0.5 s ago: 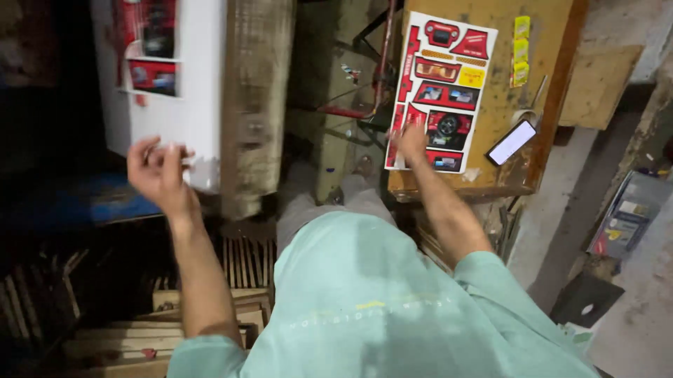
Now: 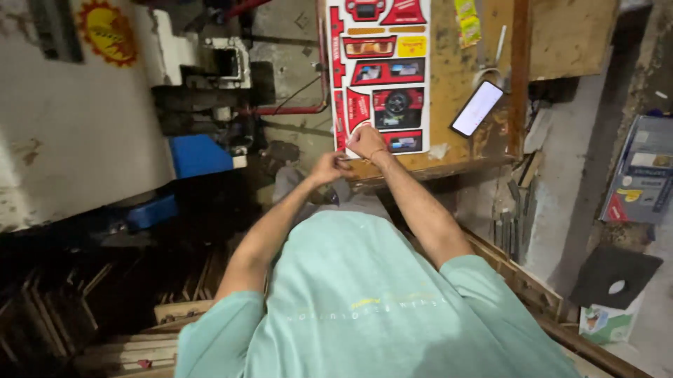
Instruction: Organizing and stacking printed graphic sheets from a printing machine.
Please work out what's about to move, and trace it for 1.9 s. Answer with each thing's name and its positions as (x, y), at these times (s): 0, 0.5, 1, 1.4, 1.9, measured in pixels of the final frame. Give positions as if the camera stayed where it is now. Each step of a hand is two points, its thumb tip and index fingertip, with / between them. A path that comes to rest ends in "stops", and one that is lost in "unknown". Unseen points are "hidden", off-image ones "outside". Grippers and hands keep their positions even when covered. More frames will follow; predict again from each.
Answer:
red car graphic sticker sheet: (381, 73) (364, 66) (107, 46) (113, 20) (47, 81)
left hand: (348, 166)/(347, 154) (356, 129)/(351, 119) (122, 143)/(114, 138) (120, 105)/(112, 106) (65, 166)/(49, 165)
right hand: (351, 143)/(355, 143) (394, 118)/(391, 107) (235, 94)/(226, 69) (219, 56)/(215, 40) (305, 100)/(314, 100)

